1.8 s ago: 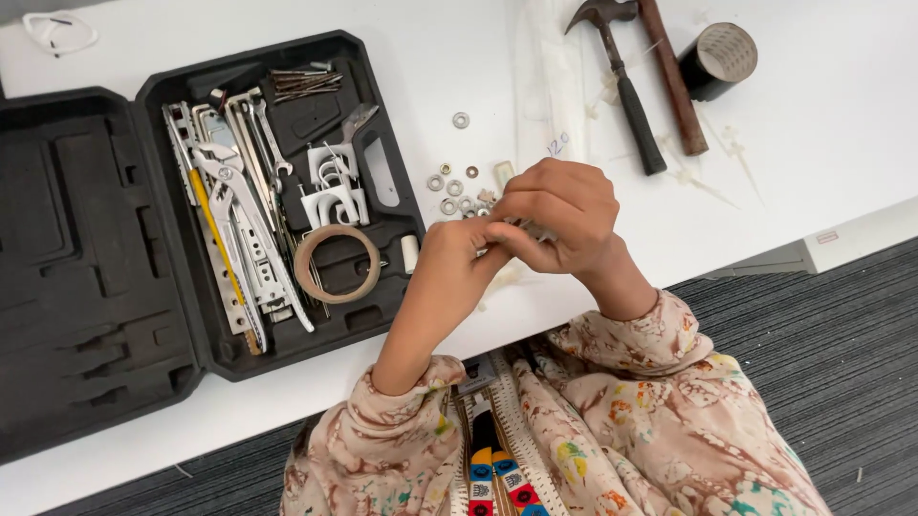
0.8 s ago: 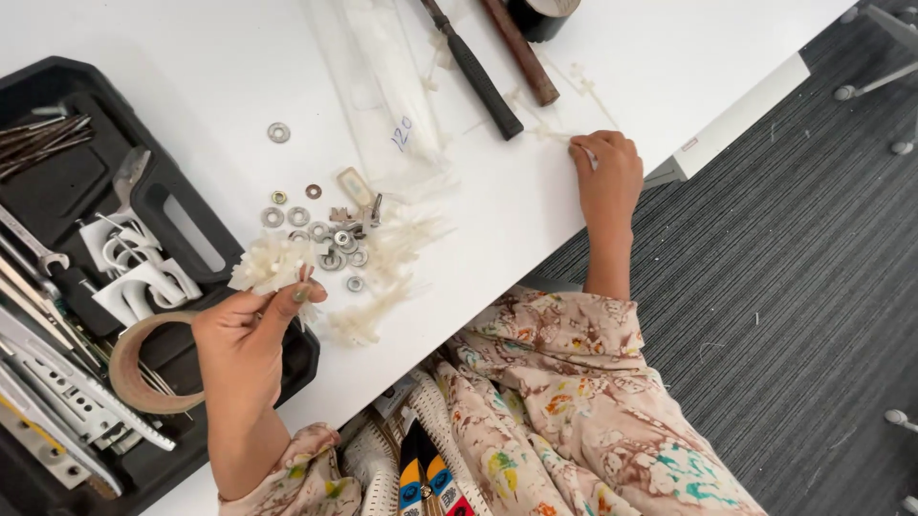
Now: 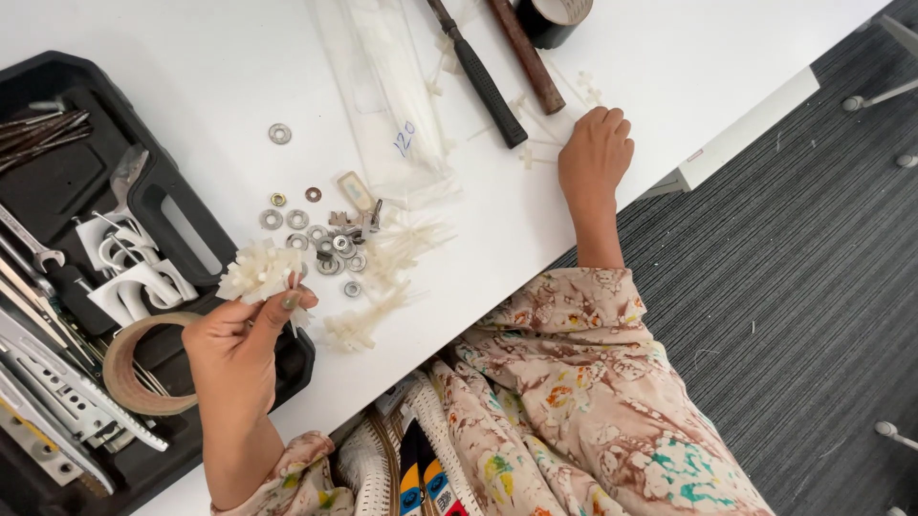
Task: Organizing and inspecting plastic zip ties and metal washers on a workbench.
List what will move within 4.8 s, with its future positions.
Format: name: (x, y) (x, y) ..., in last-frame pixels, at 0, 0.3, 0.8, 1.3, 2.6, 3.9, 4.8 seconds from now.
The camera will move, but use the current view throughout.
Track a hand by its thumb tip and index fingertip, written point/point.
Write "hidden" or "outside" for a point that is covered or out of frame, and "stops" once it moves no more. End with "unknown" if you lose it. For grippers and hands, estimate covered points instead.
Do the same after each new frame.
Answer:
large bunch of white zip ties: (264, 274) (257, 276) (247, 275) (261, 275) (242, 278) (237, 279) (228, 278)
white marker zip tie: hidden hidden hidden hidden hidden (435, 97) (273, 87)
left hand: (292, 296)/(297, 291) (284, 296)/(291, 288) (278, 295)/(286, 289) (287, 296)/(293, 288) (269, 301)/(272, 289) stops
right hand: (590, 137)/(589, 136) (608, 140)/(603, 143) (519, 163)/(515, 154) (463, 64)/(452, 41) (460, 92)/(450, 93) (439, 134)/(439, 115) (431, 101)/(434, 81)

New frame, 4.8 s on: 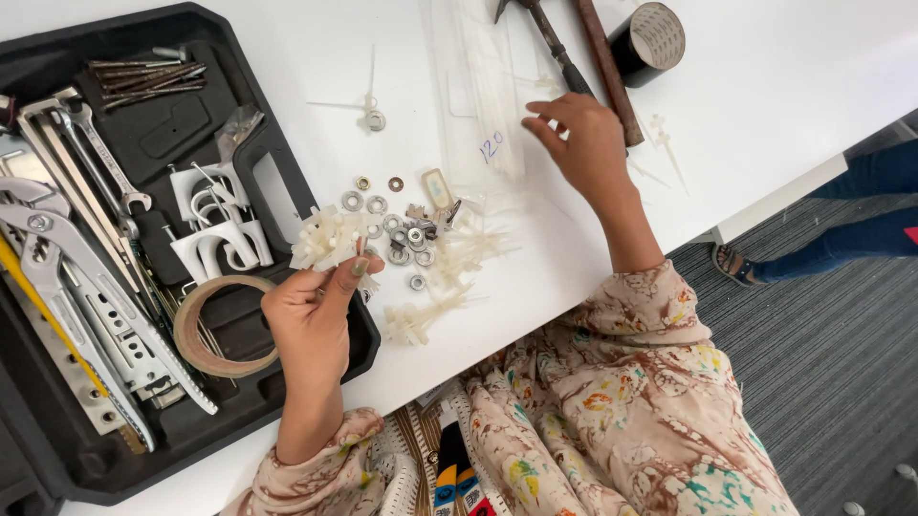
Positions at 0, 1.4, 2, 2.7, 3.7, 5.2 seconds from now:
large bunch of white zip ties: (331, 239) (353, 228) (384, 246) (338, 225) (296, 211) (294, 221)
white marker zip tie: (535, 82) (569, 66) (415, 254) hidden hidden hidden
white marker zip tie: hidden (557, 197) (557, 197) hidden hidden (502, 216)
left hand: (358, 265)/(365, 260) (376, 252)/(382, 249) (398, 275)/(410, 271) (359, 258)/(372, 266) (326, 243)/(338, 235) (327, 250)/(338, 251)
right hand: (526, 124)/(531, 108) (619, 38)/(614, 11) (442, 259)/(420, 239) (421, 210)/(420, 182) (466, 226)/(481, 207) (508, 220)/(500, 214)

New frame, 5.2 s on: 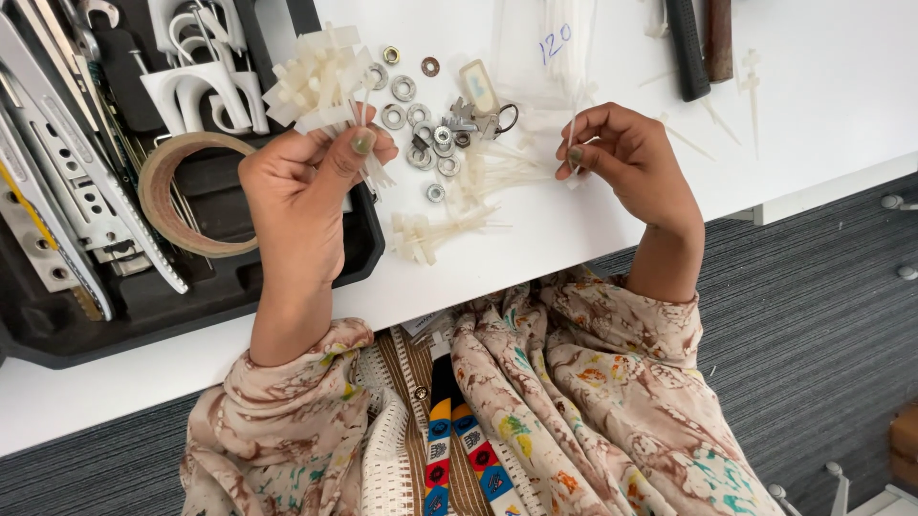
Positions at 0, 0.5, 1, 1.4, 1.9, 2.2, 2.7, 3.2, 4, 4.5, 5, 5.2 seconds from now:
large bunch of white zip ties: (324, 86) (335, 84) (405, 243) (434, 395) (413, 340) (446, 224) (323, 117) (312, 186) (301, 208) (345, 160) (322, 101) (280, 105)
white marker zip tie: (574, 143) (577, 118) (598, 150) (598, 150) (598, 150) (598, 150) (598, 150) (598, 150) (598, 150) (598, 150) (598, 150) hidden
small bunch of cream zip ties: (433, 234) (433, 234) (433, 234) (433, 234) (433, 234) (433, 234) (433, 234) (437, 254) (448, 280) (434, 254) (444, 238) (444, 238)
left hand: (362, 136)/(373, 141) (362, 139)/(380, 138) (407, 273)/(415, 250) (413, 409)/(426, 402) (406, 377)/(423, 358) (430, 273)/(443, 260) (369, 164)/(388, 151) (363, 227)/(369, 210) (358, 239)/(360, 223) (392, 217)/(403, 200) (391, 167)/(406, 165) (355, 148)/(366, 146)
right hand: (574, 149)/(568, 140) (575, 143)/(571, 128) (444, 261)/(442, 255) (435, 371)/(428, 378) (438, 336)/(435, 346) (454, 249)/(441, 250) (458, 241)/(449, 202) (469, 254)/(470, 237) (501, 289)/(505, 294) (473, 268)/(488, 258) (483, 249)/(503, 226) (559, 169)/(582, 155)

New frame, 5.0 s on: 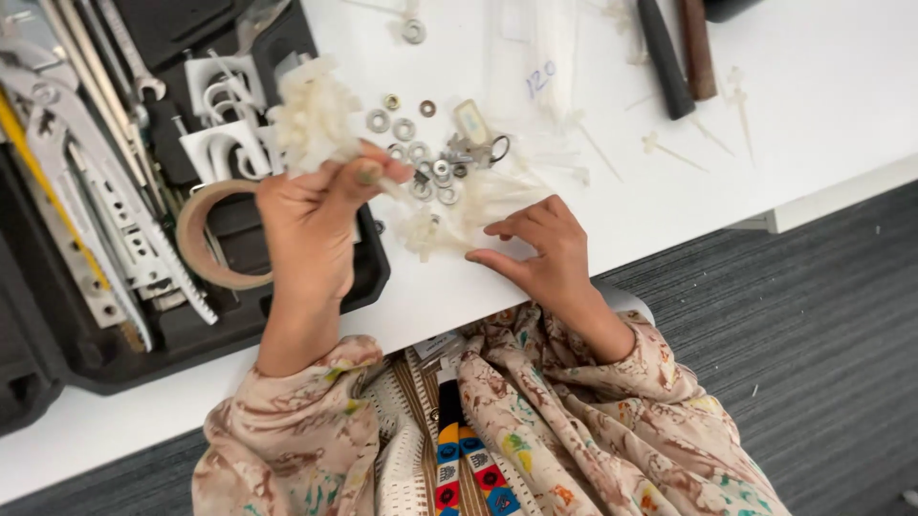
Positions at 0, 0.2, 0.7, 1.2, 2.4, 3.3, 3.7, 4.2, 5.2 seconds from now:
large bunch of white zip ties: (316, 118) (283, 125) (263, 118) (262, 118) (395, 293) (413, 253) (401, 197) (403, 119) (338, 134)
white marker zip tie: (418, 1) (418, 1) (418, 1) (420, 5) (429, 206) (463, 221) (480, 136) (544, 68) (382, 123)
white marker zip tie: (376, 9) (376, 9) (376, 9) outside (417, 221) hidden hidden hidden hidden
left hand: (376, 169)/(393, 170) (347, 157)/(359, 157) (314, 152)/(337, 149) (318, 153)/(342, 144) (356, 275)/(352, 287) (387, 269)/(378, 234) (392, 239)/(385, 205) (415, 161)/(397, 188) (377, 182)/(374, 164)
right hand: (478, 252)/(496, 229) (544, 173)/(565, 159) (497, 52)/(488, 22) (430, 14)/outside (466, 215)/(455, 188) (426, 238)/(407, 214) (454, 162)/(451, 150) (554, 43)/(553, 18) (406, 120)/(405, 102)

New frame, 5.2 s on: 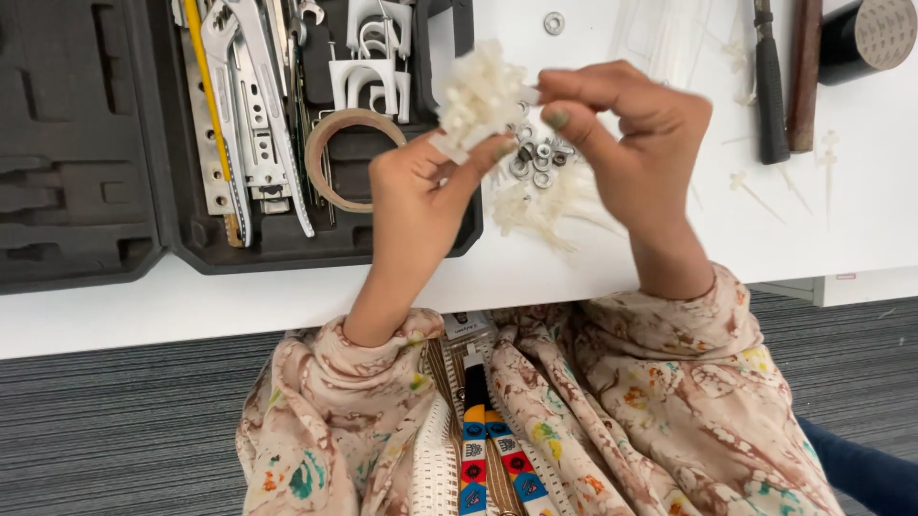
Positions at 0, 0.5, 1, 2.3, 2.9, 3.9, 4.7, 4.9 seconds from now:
large bunch of white zip ties: (480, 97) (395, 74) (421, 77) (526, 147) (462, 107) (515, 124) (517, 122) (532, 115)
white marker zip tie: (753, 195) (753, 195) (753, 195) (753, 195) (748, 174) (563, 142) hidden hidden
white marker zip tie: (795, 188) (795, 188) (795, 188) (795, 188) (795, 188) (795, 188) (798, 170) (799, 166)
white marker zip tie: hidden (686, 156) (684, 159) (556, 171) hidden hidden hidden hidden
left hand: (502, 152)/(503, 134) (441, 121)/(452, 114) (461, 129)/(465, 116) (534, 195)/(541, 186) (491, 158)/(496, 156) (528, 179)/(537, 164) (536, 173)/(537, 162) (550, 170)/(553, 159)
right hand: (553, 98)/(558, 81) (544, 113)/(546, 102) (678, 162)/(692, 156) (555, 178)/(556, 170) (732, 178)/(751, 157) (570, 154)/(578, 147) (817, 160)/(845, 144) (790, 167)/(805, 159)

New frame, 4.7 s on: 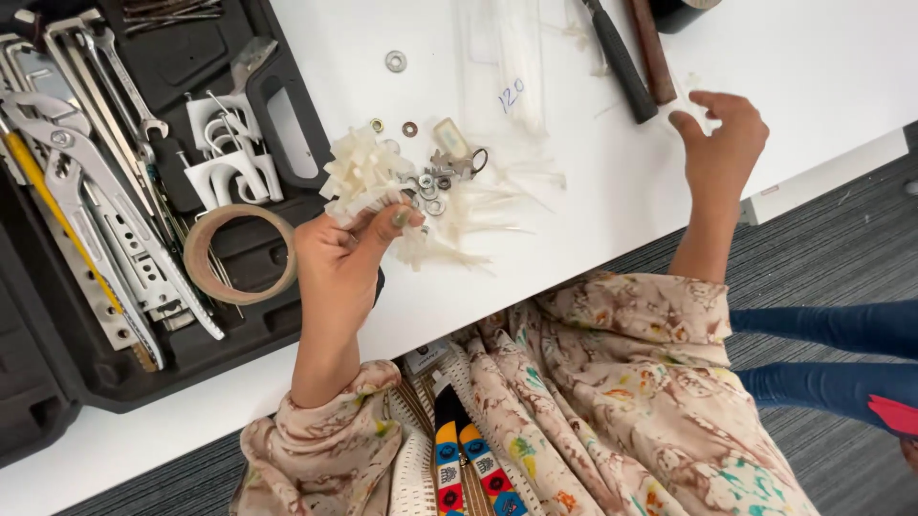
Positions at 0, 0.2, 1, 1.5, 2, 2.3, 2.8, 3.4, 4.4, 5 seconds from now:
large bunch of white zip ties: (367, 175) (374, 166) (371, 164) (409, 175) (409, 179) (415, 179) (425, 191) (390, 174) (378, 166) (383, 166)
white marker zip tie: (697, 92) (697, 92) (697, 92) (697, 92) (697, 92) (697, 92) (697, 92) (725, 104) (424, 177) hidden
white marker zip tie: (666, 119) (670, 116) (647, 132) (435, 212) hidden hidden hidden hidden hidden hidden
left hand: (401, 214)/(403, 203) (409, 209)/(413, 196) (405, 202)/(409, 193) (428, 219)/(434, 203) (427, 224)/(442, 216) (436, 226)/(448, 217) (446, 237)/(453, 221) (423, 214)/(431, 203) (412, 201)/(422, 189) (408, 203)/(429, 192)
right hand: (678, 108)/(694, 87) (666, 117)/(677, 106) (657, 137)/(655, 132) (451, 218)/(455, 201) (442, 221)/(464, 182) (445, 204)/(462, 160) (604, 167)/(604, 158) (735, 129)/(736, 134) (431, 206)/(437, 199) (427, 207)/(431, 202)

